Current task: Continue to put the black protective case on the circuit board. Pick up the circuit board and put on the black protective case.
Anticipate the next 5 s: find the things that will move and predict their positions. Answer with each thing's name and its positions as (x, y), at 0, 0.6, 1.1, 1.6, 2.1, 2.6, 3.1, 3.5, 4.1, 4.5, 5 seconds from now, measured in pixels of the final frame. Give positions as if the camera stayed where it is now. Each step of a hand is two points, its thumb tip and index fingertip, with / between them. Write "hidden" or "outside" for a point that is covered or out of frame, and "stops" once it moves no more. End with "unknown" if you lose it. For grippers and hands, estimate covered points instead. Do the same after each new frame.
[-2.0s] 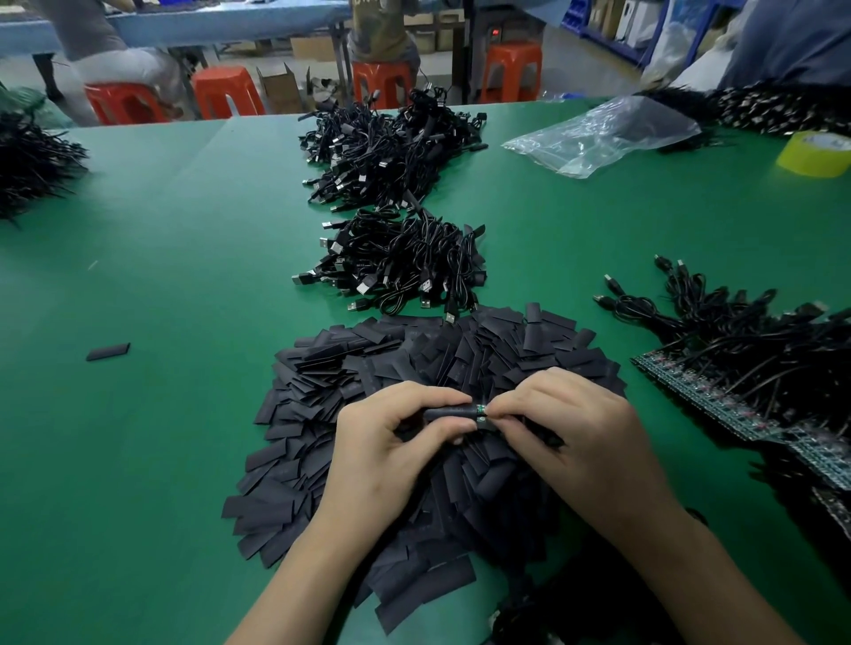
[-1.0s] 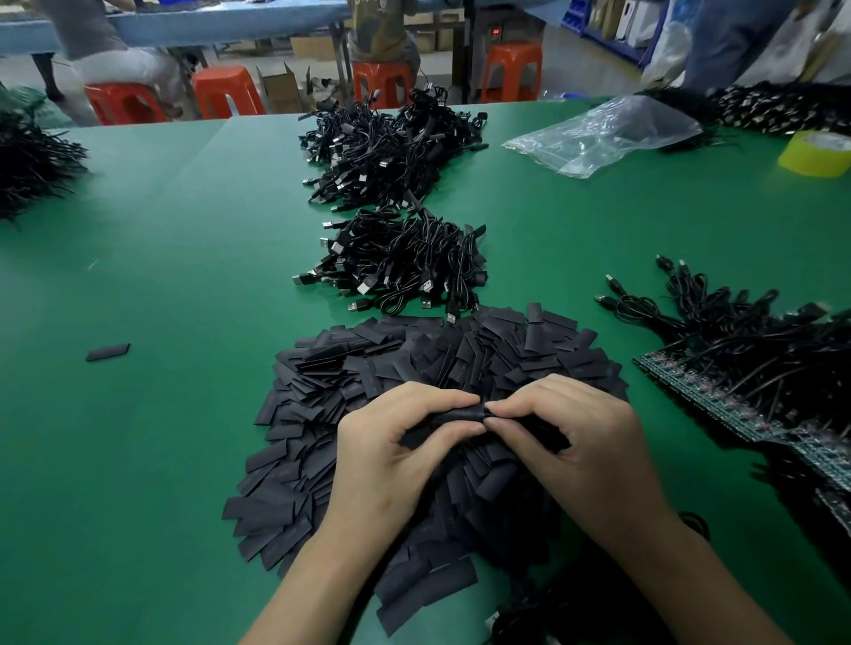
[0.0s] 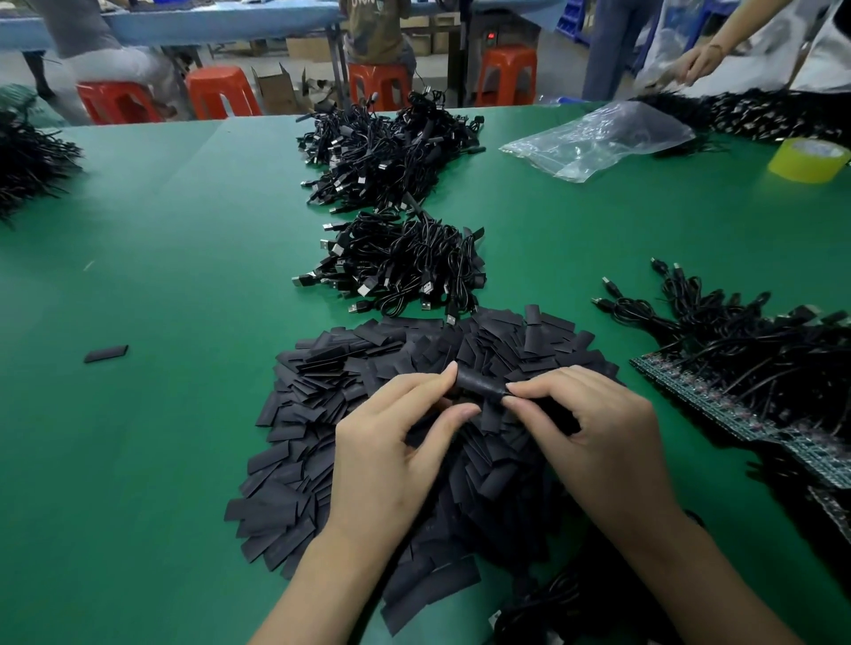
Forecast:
black protective sleeve: (480, 382) (465, 200) hidden hidden hidden hidden hidden hidden hidden hidden hidden
black USB cable with circuit board: (499, 390) (467, 227) hidden hidden hidden hidden hidden hidden hidden hidden hidden
circuit board strip with black cables: hidden (607, 469) (610, 478) (574, 450) (516, 425) (524, 437) (541, 423) (563, 427) (664, 433) (634, 412) (604, 427)
black USB cable with circuit board: hidden hidden hidden hidden hidden (489, 426) (499, 424) (499, 416) (515, 423) (502, 417) (470, 394)
left hand: (466, 402)/(452, 363) (459, 401)/(451, 362) (459, 401)/(456, 374) (493, 424)/(494, 405) (498, 445)/(496, 437) (501, 449)/(499, 442) (513, 444)/(506, 436) (515, 435)/(507, 439) (524, 444)/(514, 445) (514, 437)/(505, 434) (479, 410)/(469, 406)
right hand: (513, 391)/(517, 392) (467, 198)/(474, 211) (577, 454)/(611, 442) (572, 452)/(588, 440) (497, 427)/(507, 437) (510, 436)/(509, 439) (514, 416)/(525, 430) (538, 426)/(546, 432) (685, 430)/(654, 423) (604, 399)/(606, 404) (481, 417)/(468, 436)

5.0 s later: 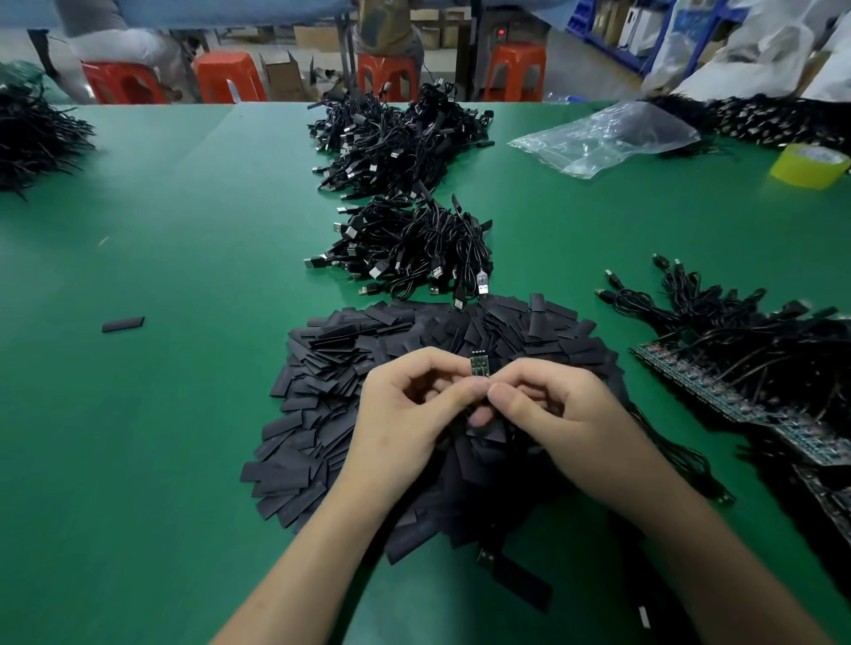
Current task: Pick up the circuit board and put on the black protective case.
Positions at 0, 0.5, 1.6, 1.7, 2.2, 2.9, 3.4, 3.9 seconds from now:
circuit board strip with black cables: (606, 398) (579, 412) hidden hidden hidden hidden hidden hidden
black USB cable with circuit board: (480, 367) (532, 320) (502, 368) (505, 358) (491, 383) (504, 407) (494, 395) (495, 395)
black protective sleeve: hidden (476, 429) (477, 393) (466, 383) (458, 382) (478, 406) (468, 393) (466, 392)
left hand: (487, 382)/(479, 377) (506, 443)/(500, 413) (480, 400)/(474, 377) (466, 389)/(461, 368) (459, 387)/(454, 371) (481, 407)/(480, 386) (470, 395)/(470, 378) (469, 396)/(470, 377)
right hand: (490, 389)/(477, 407) (533, 324)/(555, 368) (493, 384)/(505, 407) (507, 367)/(517, 393) (503, 379)/(516, 408) (501, 392)/(509, 409) (502, 401)/(506, 393) (502, 403)/(505, 393)

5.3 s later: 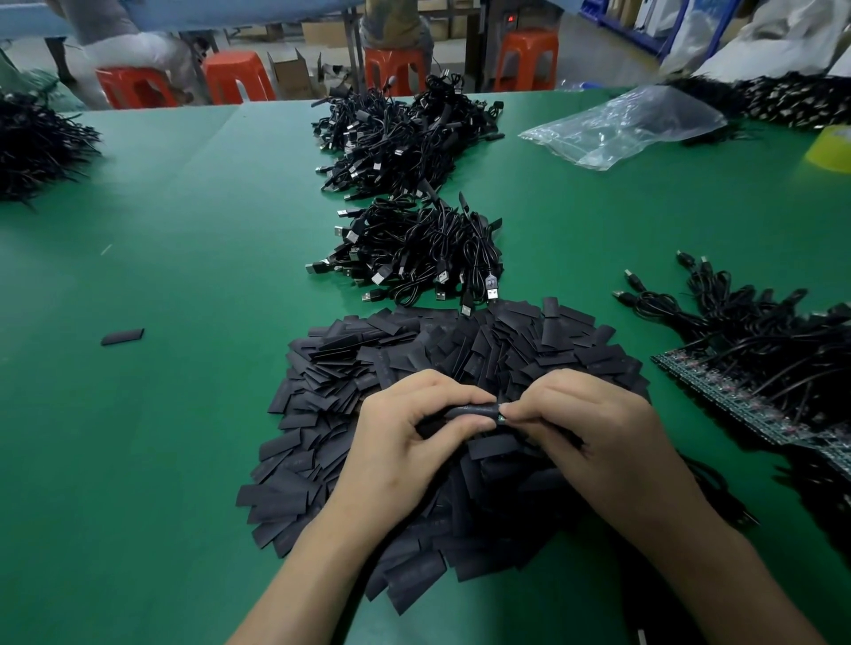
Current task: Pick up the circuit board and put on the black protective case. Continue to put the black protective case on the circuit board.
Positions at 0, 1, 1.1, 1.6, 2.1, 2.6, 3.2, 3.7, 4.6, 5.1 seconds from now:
circuit board strip with black cables: hidden hidden hidden hidden hidden hidden (585, 415) (590, 416) (542, 431) (537, 436)
black USB cable with circuit board: (501, 416) (498, 401) (499, 400) (498, 403) (499, 392) (527, 364) (474, 241) hidden hidden hidden
black protective sleeve: (473, 412) (475, 403) (476, 403) (476, 404) (480, 380) (510, 353) hidden hidden hidden hidden
left hand: (485, 415)/(489, 397) (480, 406)/(482, 385) (479, 405)/(483, 386) (480, 408)/(483, 388) (475, 393)/(455, 360) (477, 394)/(459, 345) (474, 390)/(466, 352) (482, 396)/(477, 363) (531, 441)/(529, 439) (521, 439)/(527, 437)
right hand: (518, 410)/(517, 413) (510, 407)/(511, 405) (510, 407)/(511, 405) (508, 409)/(508, 405) (511, 400)/(511, 393) (534, 372)/(537, 369) (467, 161)/(490, 175) (567, 430)/(611, 417) (541, 429)/(555, 418) (530, 441)/(526, 444)

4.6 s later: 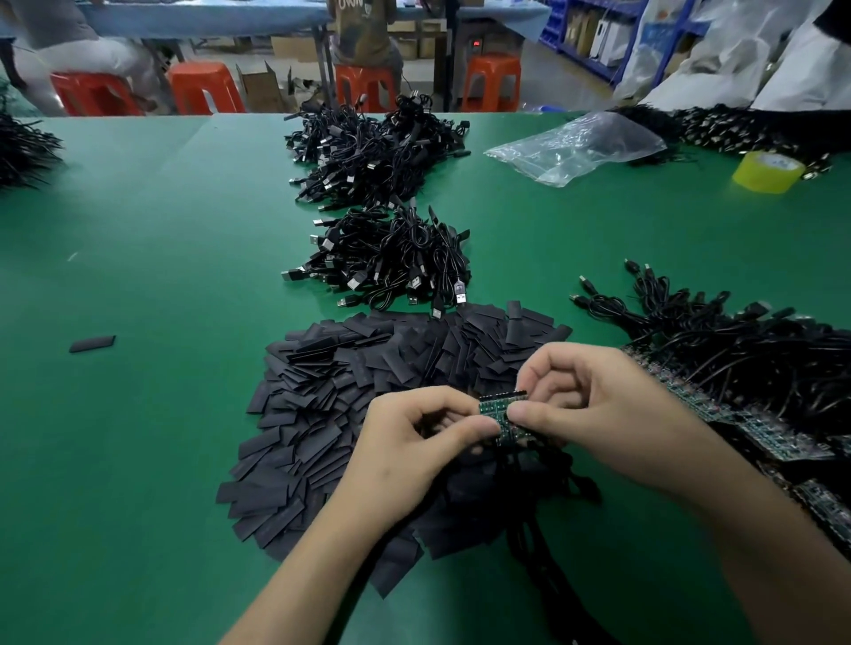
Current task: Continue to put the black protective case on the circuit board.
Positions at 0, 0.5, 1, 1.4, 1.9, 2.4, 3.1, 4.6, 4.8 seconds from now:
circuit board strip with black cables: (504, 414) (500, 419) (589, 409) stops
black USB cable with circuit board: hidden (477, 413) (469, 397) (504, 333) (469, 366) (470, 364) (477, 408) (486, 434) (480, 429)
black protective sleeve: hidden hidden hidden hidden (452, 395) (448, 391) (444, 396) (455, 431) (452, 428)
left hand: (495, 425)/(494, 423) (486, 422)/(492, 421) (481, 413)/(468, 407) (481, 426)/(468, 413) (444, 393)/(454, 394) (456, 401)/(452, 371) (445, 403)/(448, 381) (466, 439)/(473, 416) (469, 432)/(473, 409)
right hand: (504, 413)/(516, 403) (494, 424)/(491, 428) (550, 386)/(547, 379) (505, 366)/(503, 401) (467, 383)/(486, 411) (474, 378)/(484, 414) (485, 415)/(525, 449) (484, 433)/(532, 456) (480, 428)/(522, 458)

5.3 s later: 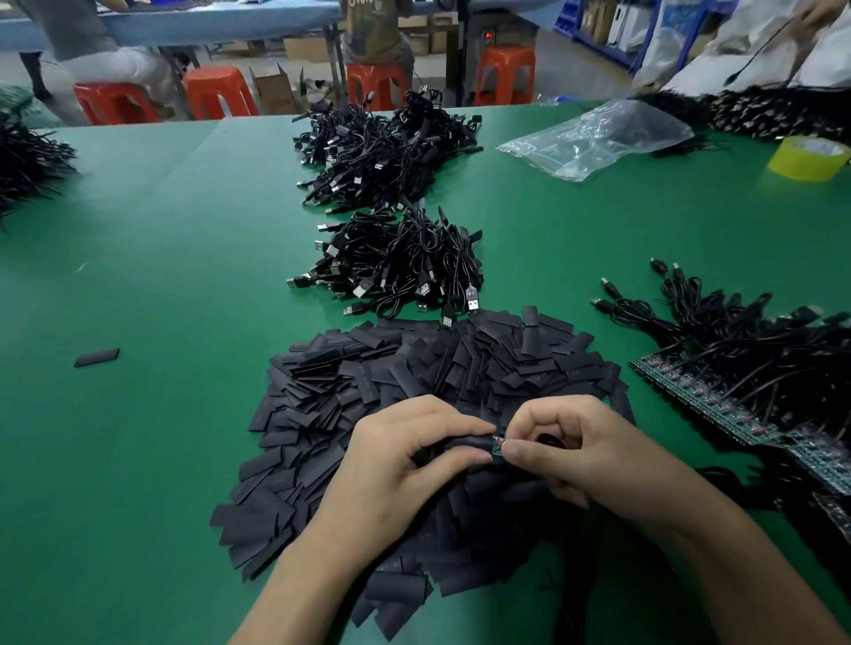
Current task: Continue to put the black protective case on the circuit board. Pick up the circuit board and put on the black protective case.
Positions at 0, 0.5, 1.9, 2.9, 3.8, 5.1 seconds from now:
black USB cable with circuit board: (497, 447) (498, 443) (486, 426) (487, 431) (479, 411) hidden
black protective sleeve: (467, 444) (468, 439) (457, 426) (465, 431) (464, 392) hidden
left hand: (484, 446)/(487, 423) (482, 444)/(485, 418) (469, 428)/(472, 405) (476, 434)/(479, 410) (450, 405)/(445, 360) (462, 405)/(471, 386)
right hand: (497, 449)/(510, 466) (502, 450)/(513, 459) (495, 430)/(500, 427) (493, 440)/(493, 441) (487, 421)/(490, 431) (601, 434)/(618, 417)

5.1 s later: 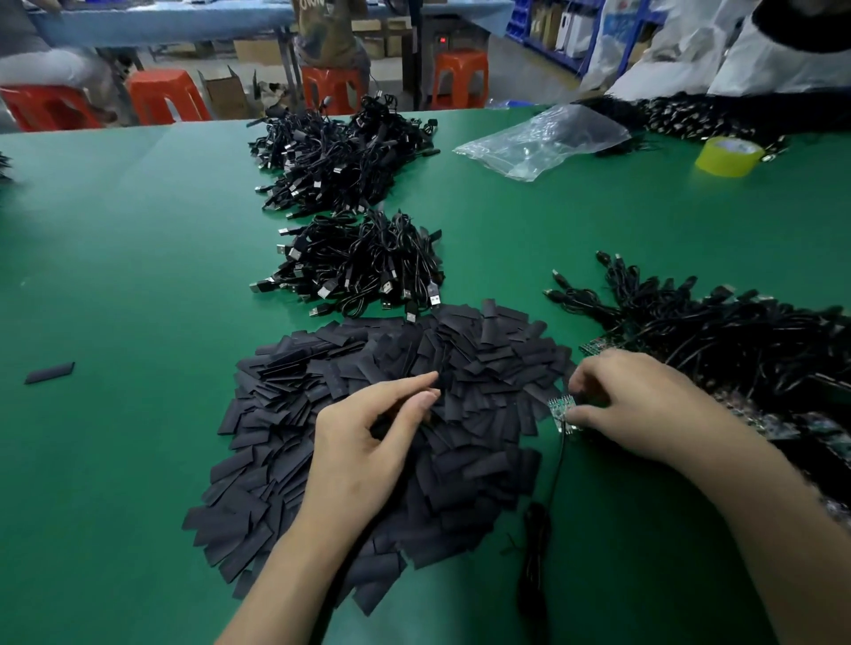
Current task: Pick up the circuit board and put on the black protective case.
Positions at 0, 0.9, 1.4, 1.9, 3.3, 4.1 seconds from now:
circuit board strip with black cables: (564, 414) (461, 428) (460, 435) (550, 427) hidden hidden
black USB cable with circuit board: hidden hidden (446, 430) (440, 415) (436, 365) (423, 389)
left hand: (425, 391)/(433, 373) (458, 437)/(462, 429) (460, 436)/(456, 438) (446, 423)/(433, 424) (394, 394)/(396, 371) (399, 397)/(399, 376)
right hand: (555, 410)/(569, 394) (458, 429)/(463, 429) (456, 430)/(451, 433) (508, 389)/(520, 378) (426, 378)/(421, 408) (440, 383)/(465, 425)

